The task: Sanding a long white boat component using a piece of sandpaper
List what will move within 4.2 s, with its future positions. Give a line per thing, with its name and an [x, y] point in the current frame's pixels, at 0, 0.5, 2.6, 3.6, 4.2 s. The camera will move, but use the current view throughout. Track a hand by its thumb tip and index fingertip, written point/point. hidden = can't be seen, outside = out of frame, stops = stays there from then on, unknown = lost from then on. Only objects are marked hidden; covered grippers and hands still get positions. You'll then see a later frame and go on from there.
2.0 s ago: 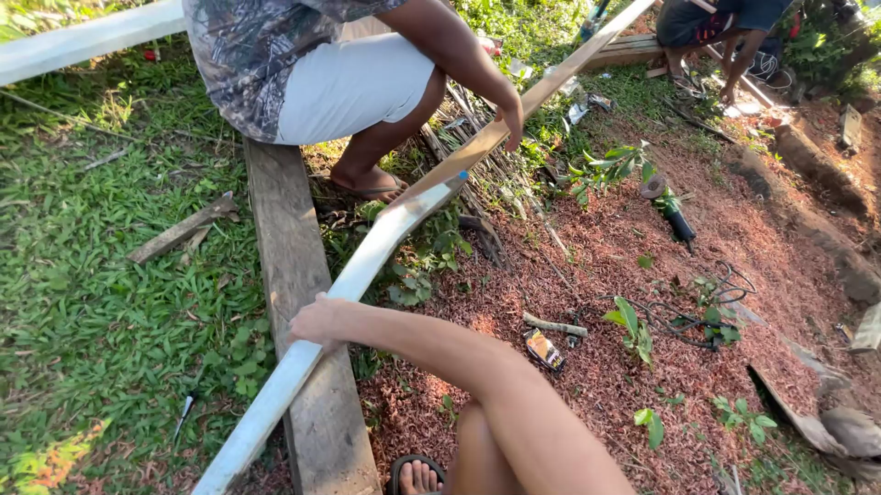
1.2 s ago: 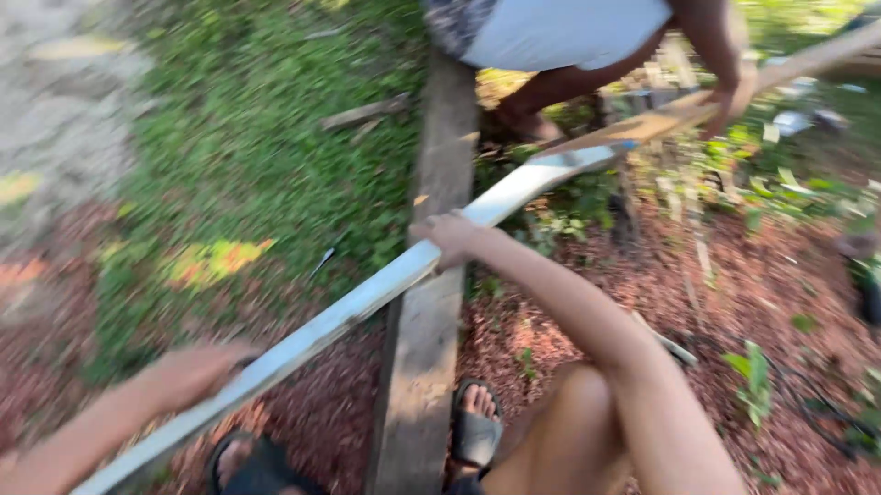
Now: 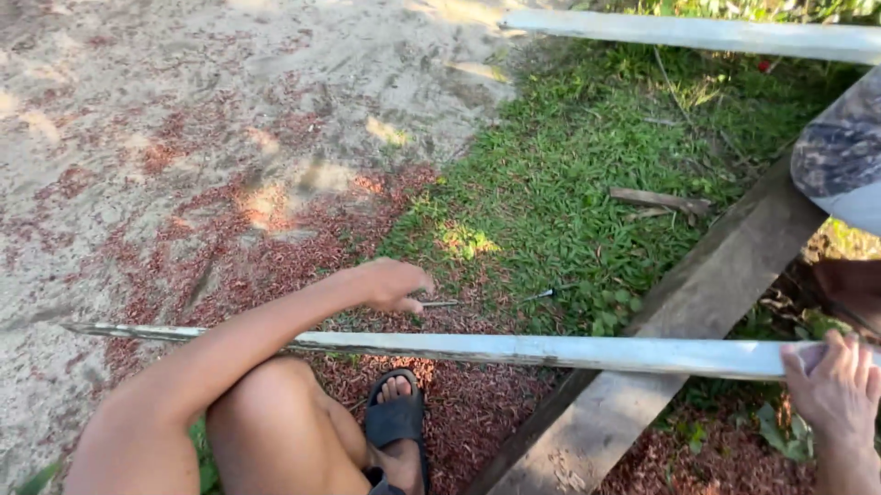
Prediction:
small piece of sandpaper: [812, 357] [670, 354] hidden [743, 359] [639, 352]
left hand: [419, 311]/[414, 300] [448, 310]/[453, 287] [460, 308]/[468, 288] [426, 282]/[445, 274] [429, 292]/[446, 278]
right hand: [787, 340]/[834, 330] [640, 355]/[693, 331] [717, 369]/[751, 356] [731, 351]/[782, 344] [588, 349]/[649, 341]

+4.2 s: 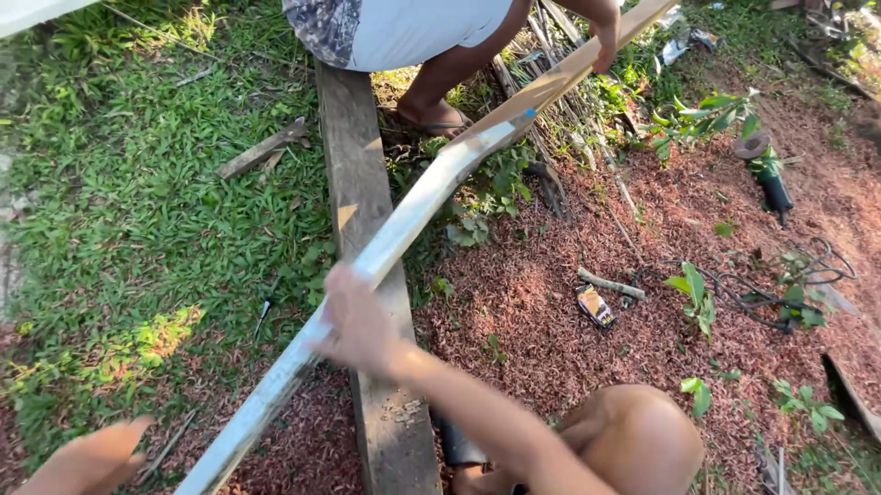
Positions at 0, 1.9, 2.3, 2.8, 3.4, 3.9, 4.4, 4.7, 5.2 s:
small piece of sandpaper: [335, 305] [403, 208] [240, 444] [395, 238] [255, 433] [241, 432] [399, 230] [357, 278] [219, 471]
right hand: [301, 346]/[333, 290] [373, 217]/[408, 167] [212, 492]/[235, 393] [368, 261]/[399, 217] [234, 463]/[248, 382] [233, 449]/[237, 383] [381, 235]/[403, 209] [339, 294]/[367, 249] outside/[214, 426]

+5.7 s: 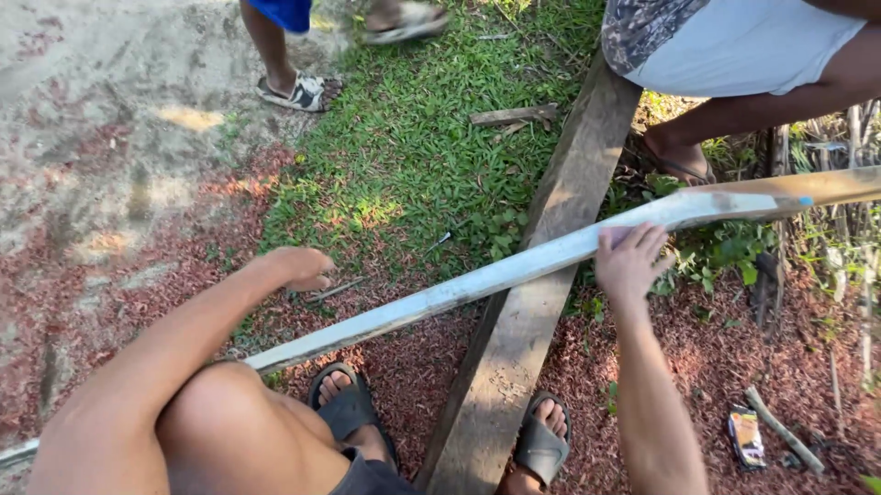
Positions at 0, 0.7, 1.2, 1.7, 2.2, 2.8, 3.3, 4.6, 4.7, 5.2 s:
small piece of sandpaper: [618, 238] [388, 336] [595, 248] [341, 353] [598, 236] [365, 346] [544, 265] [467, 293] [464, 295] [651, 224]
left hand: [326, 285]/[319, 278] [340, 281]/[329, 276] [316, 282]/[314, 271] [345, 275]/[343, 264] [312, 280]/[312, 267] [356, 278]/[360, 259] [317, 282]/[319, 269] [327, 282]/[332, 264] [339, 280]/[346, 259] [283, 287]/[287, 270]
right hand: [601, 232]/[644, 225] [373, 350]/[408, 302] [576, 244]/[616, 225] [327, 371]/[358, 314] [573, 226]/[618, 214] [342, 362]/[386, 306] [516, 262]/[569, 244] [430, 290]/[493, 263] [421, 301]/[482, 271] [627, 207]/[675, 207]

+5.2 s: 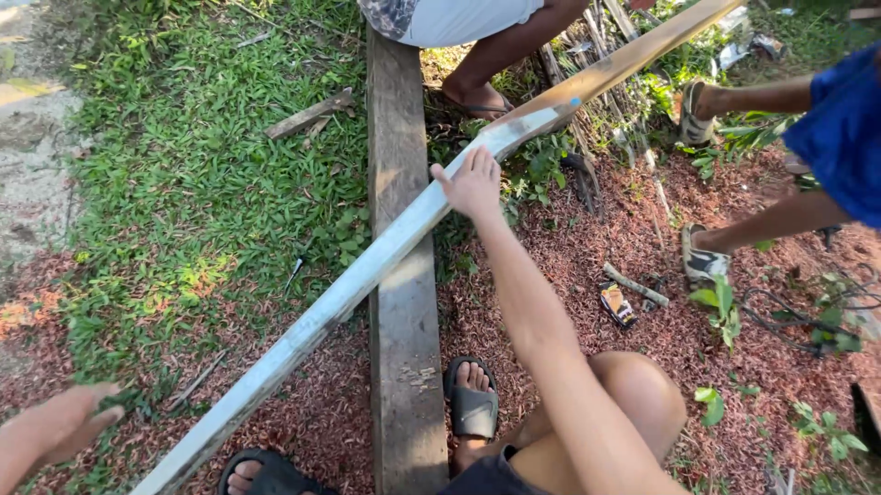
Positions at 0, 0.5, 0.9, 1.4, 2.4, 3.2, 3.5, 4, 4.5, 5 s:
small piece of sandpaper: [460, 173] [441, 195] [426, 212] [406, 235] [441, 195] hidden hidden hidden hidden hidden
left hand: [126, 412]/[123, 389] [181, 362]/[177, 342] [172, 372]/[168, 355] [138, 407]/[132, 391] [140, 396]/[137, 393] [154, 394]/[149, 384] [139, 404]/[135, 396] [180, 374]/[176, 361] [120, 416]/[111, 408] [174, 380]/[166, 372]
right hand: [431, 167]/[473, 149] [244, 404]/[279, 326] [349, 274]/[390, 241] [375, 241]/[419, 199] [414, 193]/[452, 171] [355, 227]/[395, 202] [353, 233]/[402, 190] [236, 408]/[256, 330] [367, 228]/[414, 186] [236, 405]/[252, 323]

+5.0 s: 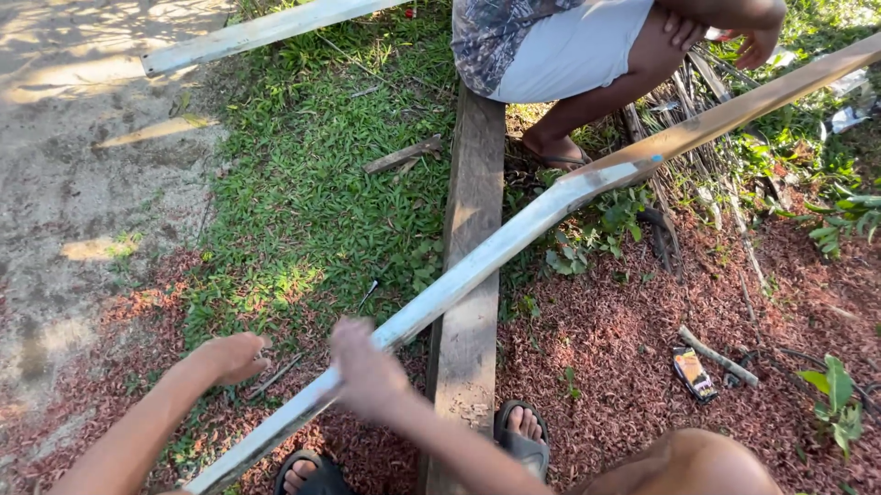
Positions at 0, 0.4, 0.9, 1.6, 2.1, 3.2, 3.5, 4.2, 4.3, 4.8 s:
small piece of sandpaper: hidden [529, 218] [533, 223] [538, 230] hidden hidden [274, 436] [470, 270] [453, 272] [532, 217]
left hand: [266, 367]/[260, 359] [230, 385]/[224, 380] [268, 368]/[261, 366] [234, 377]/[227, 368] [271, 363]/[255, 358] [244, 378]/[237, 368] [272, 360]/[263, 352] [240, 375]/[236, 357] [246, 372]/[240, 361] [253, 378]/[249, 360]
right hand: [319, 394]/[341, 325] [500, 217]/[539, 193] [295, 418]/[326, 339] [506, 238]/[538, 208] [383, 350]/[418, 285] [383, 331]/[430, 276] outside/[270, 417] [430, 291]/[476, 242] [397, 321]/[444, 264] [497, 220]/[539, 195]

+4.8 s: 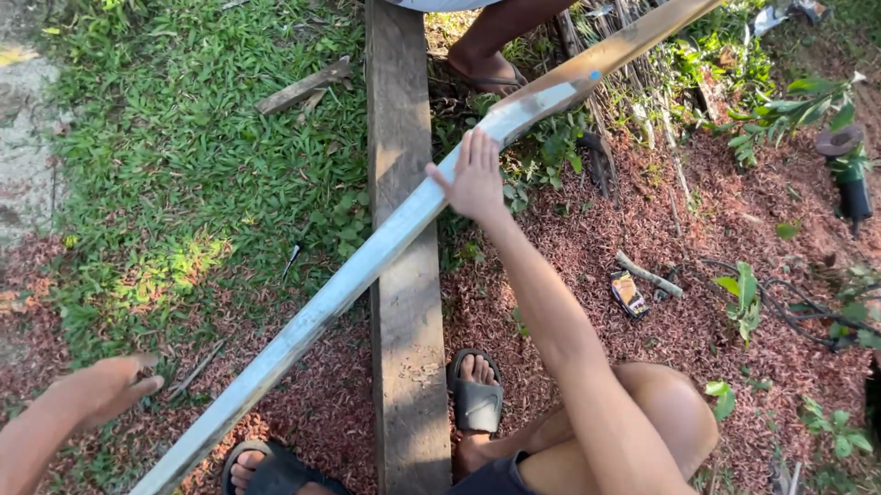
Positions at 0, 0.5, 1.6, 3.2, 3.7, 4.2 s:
long white and bare-wood boat beam: [449, 172] [449, 172] [467, 151] stops
small piece of sandpaper: [464, 158] [500, 122] [498, 119] stops
left hand: [164, 384]/[157, 362] [100, 444]/[92, 432] [277, 394]/[268, 341] [272, 390]/[264, 342] unknown
right hand: [424, 167]/[470, 130] [465, 108]/[521, 96] [464, 108]/[516, 93] [465, 117]/[512, 92] [456, 123]/[505, 96] [453, 119]/[507, 91]

